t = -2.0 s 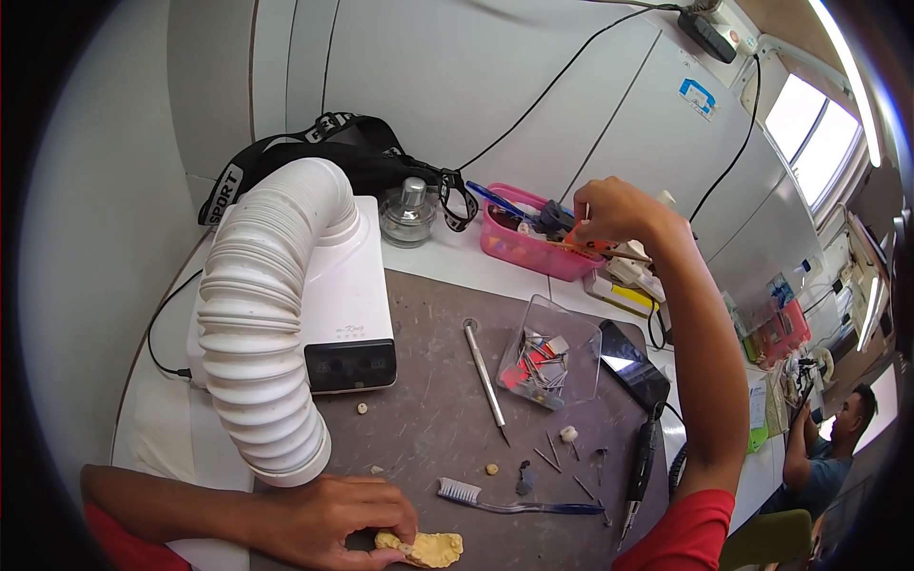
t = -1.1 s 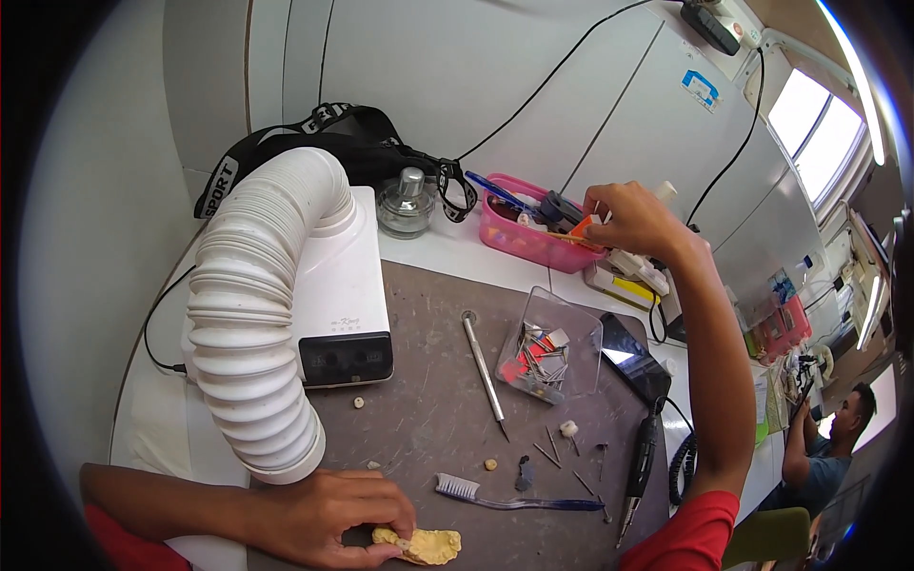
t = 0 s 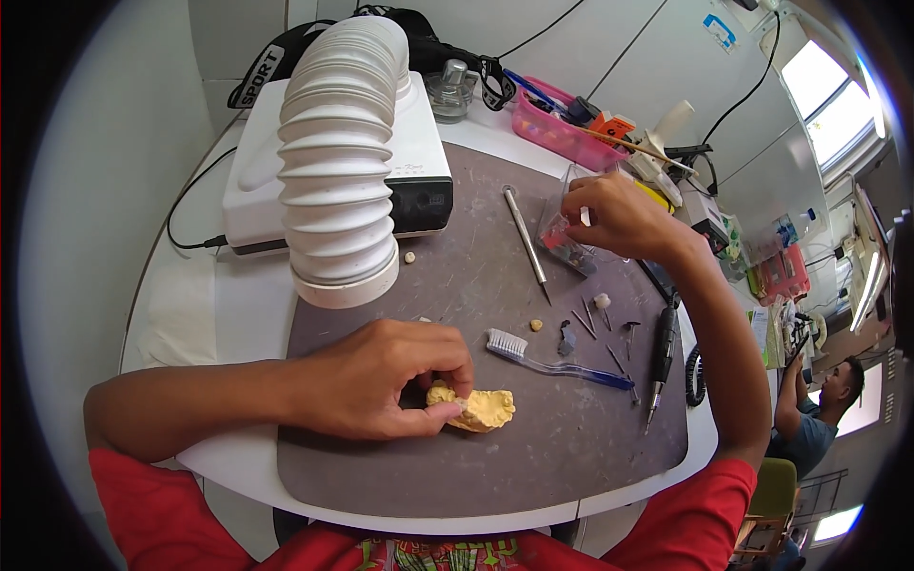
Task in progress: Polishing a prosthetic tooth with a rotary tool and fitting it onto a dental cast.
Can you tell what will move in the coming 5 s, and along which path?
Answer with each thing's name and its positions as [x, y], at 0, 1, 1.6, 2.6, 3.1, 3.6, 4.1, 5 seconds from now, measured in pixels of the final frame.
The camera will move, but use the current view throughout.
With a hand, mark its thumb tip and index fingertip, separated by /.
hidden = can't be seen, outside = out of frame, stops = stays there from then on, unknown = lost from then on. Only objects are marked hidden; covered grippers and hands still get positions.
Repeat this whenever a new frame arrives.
red paper strip with white end: [556, 238] hidden [644, 179] [471, 485] [472, 463] [480, 442] [480, 480] [472, 488]
right hand: [570, 231]/[577, 220] [568, 240]/[585, 217] [649, 163]/[654, 152] [507, 452]/[498, 442] [505, 434]/[503, 422] [517, 407]/[509, 395] [506, 441]/[506, 429] [500, 452]/[505, 448]

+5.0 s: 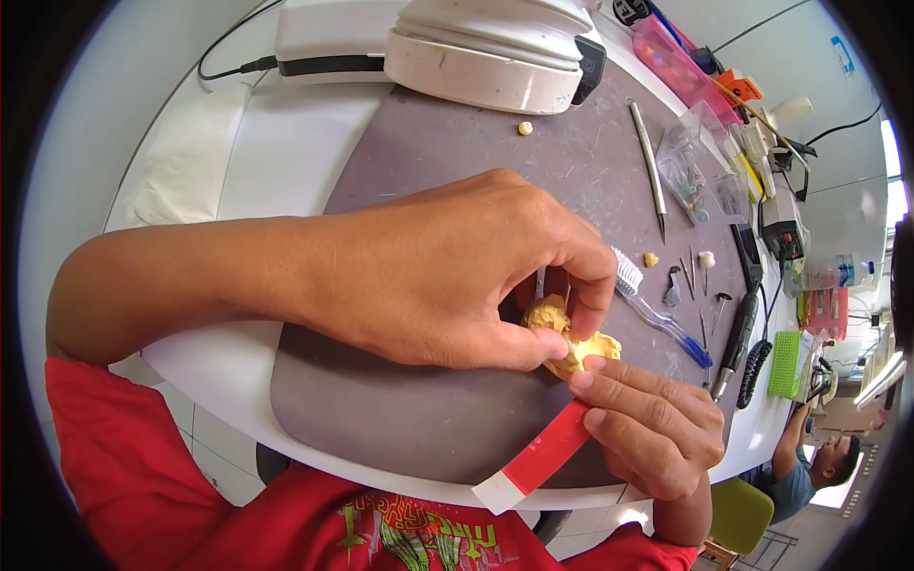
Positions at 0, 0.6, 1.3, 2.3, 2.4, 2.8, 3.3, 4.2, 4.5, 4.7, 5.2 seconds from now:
yellow dental cast: [576, 344] [572, 341] [553, 329] [581, 337] [573, 330] [575, 324] [571, 326] [559, 331] [557, 328] [580, 345] [573, 356]
red paper strip with white end: [538, 455] [540, 455] [562, 395] [573, 353] [582, 343] [599, 351] [577, 353] [574, 371] [587, 367] [654, 360] [687, 337]
left hand: [541, 349]/[555, 327] [535, 341]/[551, 319] [541, 342]/[553, 321] [563, 331]/[571, 309] [567, 335]/[579, 305] [549, 346]/[579, 310] [563, 337]/[559, 314] [558, 349]/[560, 326] [560, 350]/[562, 327] [557, 352]/[562, 330] [547, 394]/[579, 366]
right hand: [579, 411]/[595, 409] [582, 411]/[594, 408] [600, 345]/[615, 333] [578, 373]/[622, 362] [590, 358]/[627, 345] [605, 348]/[639, 335] [583, 368]/[621, 353] [590, 368]/[598, 338] [606, 350]/[610, 337] [658, 347]/[665, 334] [675, 337]/[682, 329]

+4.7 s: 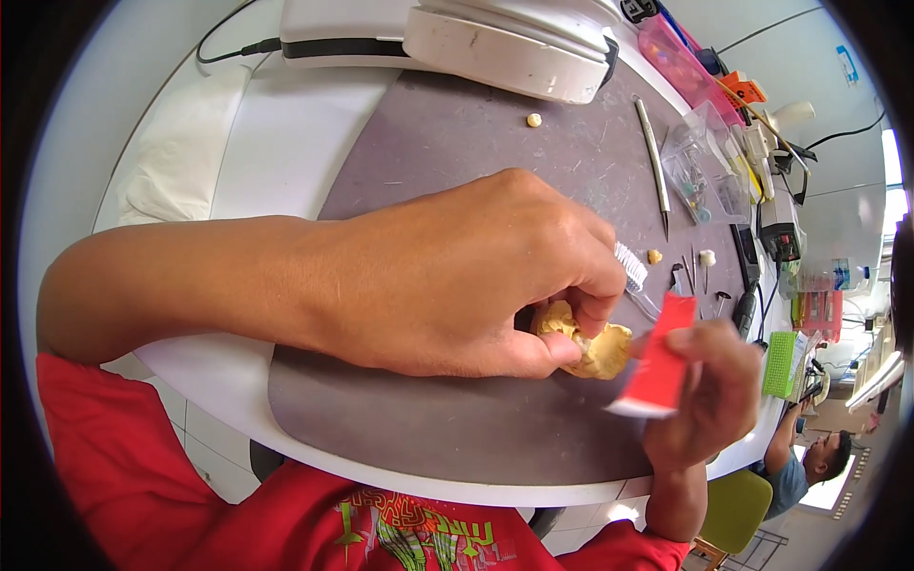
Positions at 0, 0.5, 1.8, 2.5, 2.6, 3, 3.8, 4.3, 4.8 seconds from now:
yellow dental cast: [588, 344] [577, 354] [553, 358] [554, 363] [556, 360] [551, 324] [612, 359] [595, 362] [578, 365]
ivory prosthetic tooth: [580, 344] hidden [583, 368] [580, 368] [580, 366] hidden hidden hidden hidden
red paper strip with white end: [658, 360] [690, 337] [574, 403] [591, 386] [590, 384] [593, 361] [604, 346] [595, 396] [592, 391]
left hand: [564, 351]/[570, 328] [553, 393]/[587, 365] [555, 364]/[579, 347] [552, 376]/[576, 352] [554, 378]/[576, 355] [569, 361]/[573, 337] [581, 343]/[571, 322] [542, 381]/[558, 362] [561, 385]/[578, 368]
right hand: [662, 347]/[671, 333] [680, 337]/[687, 330] [601, 390]/[605, 377] [575, 428]/[646, 409] [570, 411]/[632, 397] [585, 377]/[618, 365] [611, 365]/[650, 342] [606, 390]/[610, 380] [601, 397]/[596, 388]

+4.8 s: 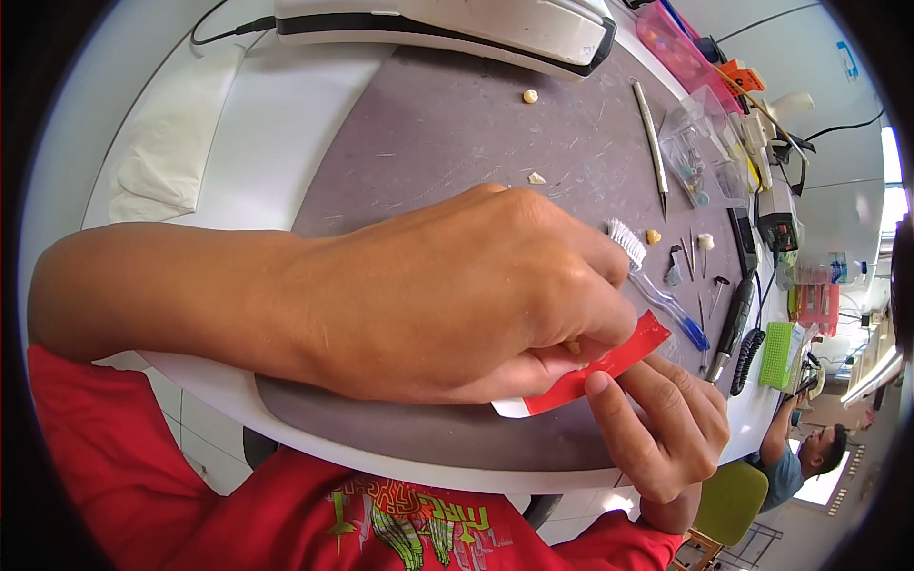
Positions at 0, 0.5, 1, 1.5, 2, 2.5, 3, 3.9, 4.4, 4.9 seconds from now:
yellow dental cast: [574, 347] [574, 347] [575, 359] [546, 276] [551, 262] [651, 300] [629, 273] stops
ivory prosthetic tooth: hidden hidden [568, 336] [571, 279] [597, 274] [641, 307] [652, 435] stops
red paper strip with white end: [588, 374] [590, 372] [674, 320] [656, 249] [669, 238] stops
black rotary handpiece: [734, 320] [734, 320] [734, 320] [734, 320] [734, 320] [725, 326] [784, 407] [640, 533] stops
left hand: [556, 367]/[574, 349] [562, 367]/[572, 347] [555, 351]/[576, 339] [553, 289]/[572, 264] [579, 291]/[607, 271] [623, 325]/[649, 295] [641, 443]/[653, 426] [647, 446]/[649, 432] stops
right hand: [598, 381]/[592, 371] [602, 373]/[604, 370] [678, 323]/[691, 314] [578, 320]/[617, 287] [585, 312]/[622, 297] [720, 340]/[729, 376] [778, 428]/[758, 413] [642, 499]/[672, 481] [634, 492]/[668, 477] [637, 490]/[667, 475]

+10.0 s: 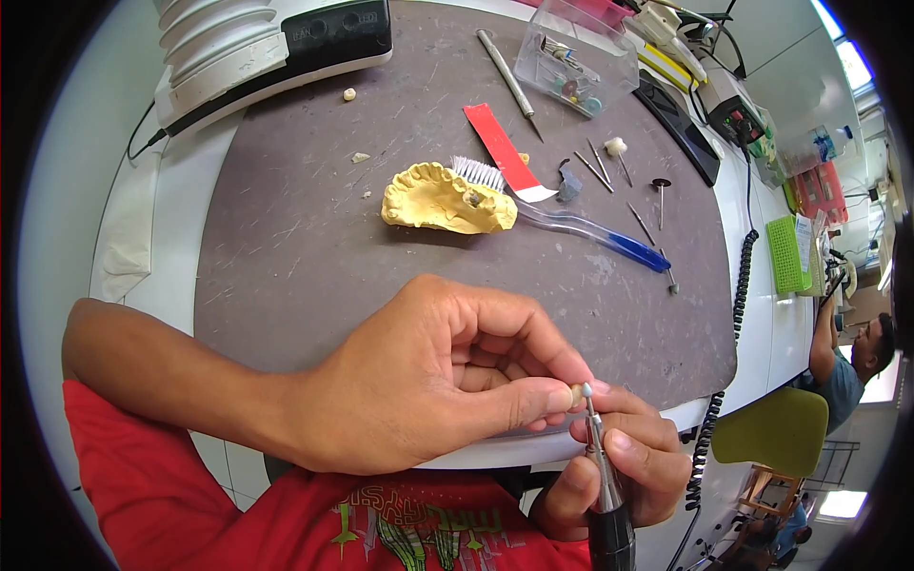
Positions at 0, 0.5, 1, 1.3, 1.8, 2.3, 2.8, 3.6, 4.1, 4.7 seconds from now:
ivory prosthetic tooth: [577, 395] [579, 397] [578, 397] [580, 397] [582, 399] [583, 399] [587, 400] [583, 394] [567, 372] [572, 391]
black rotary handpiece: [610, 511] [612, 511] [611, 511] [613, 512] [613, 514] [611, 514] [613, 518] [622, 527] [623, 516] [615, 509]
right hand: [571, 472]/[624, 437] [574, 473]/[625, 435] [575, 475]/[625, 436] [576, 479]/[624, 439] [573, 478]/[626, 440] [572, 482]/[627, 440] [573, 484]/[624, 441] [599, 506]/[644, 452] [600, 489]/[641, 440] [579, 473]/[629, 434]

